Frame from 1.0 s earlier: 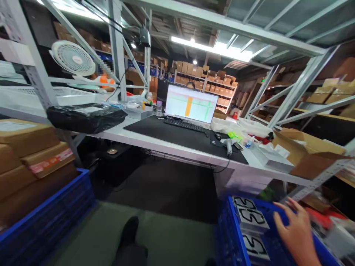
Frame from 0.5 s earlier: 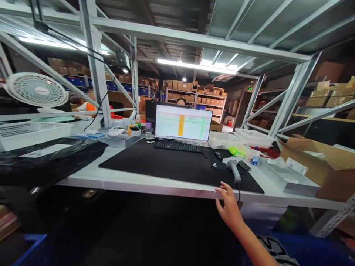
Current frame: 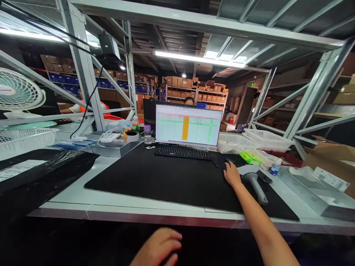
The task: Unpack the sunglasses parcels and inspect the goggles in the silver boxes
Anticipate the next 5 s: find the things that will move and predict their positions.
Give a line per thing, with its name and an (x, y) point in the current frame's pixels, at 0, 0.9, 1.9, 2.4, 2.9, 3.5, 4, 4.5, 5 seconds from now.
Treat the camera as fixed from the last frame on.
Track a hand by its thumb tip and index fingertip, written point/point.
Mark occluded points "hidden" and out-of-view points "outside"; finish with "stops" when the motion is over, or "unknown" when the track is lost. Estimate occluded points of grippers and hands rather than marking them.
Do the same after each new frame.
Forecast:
left hand: (175, 257)/(182, 249) (151, 170)/(155, 169) (166, 155)/(166, 151) stops
right hand: (223, 168)/(225, 163) (226, 163)/(228, 158) stops

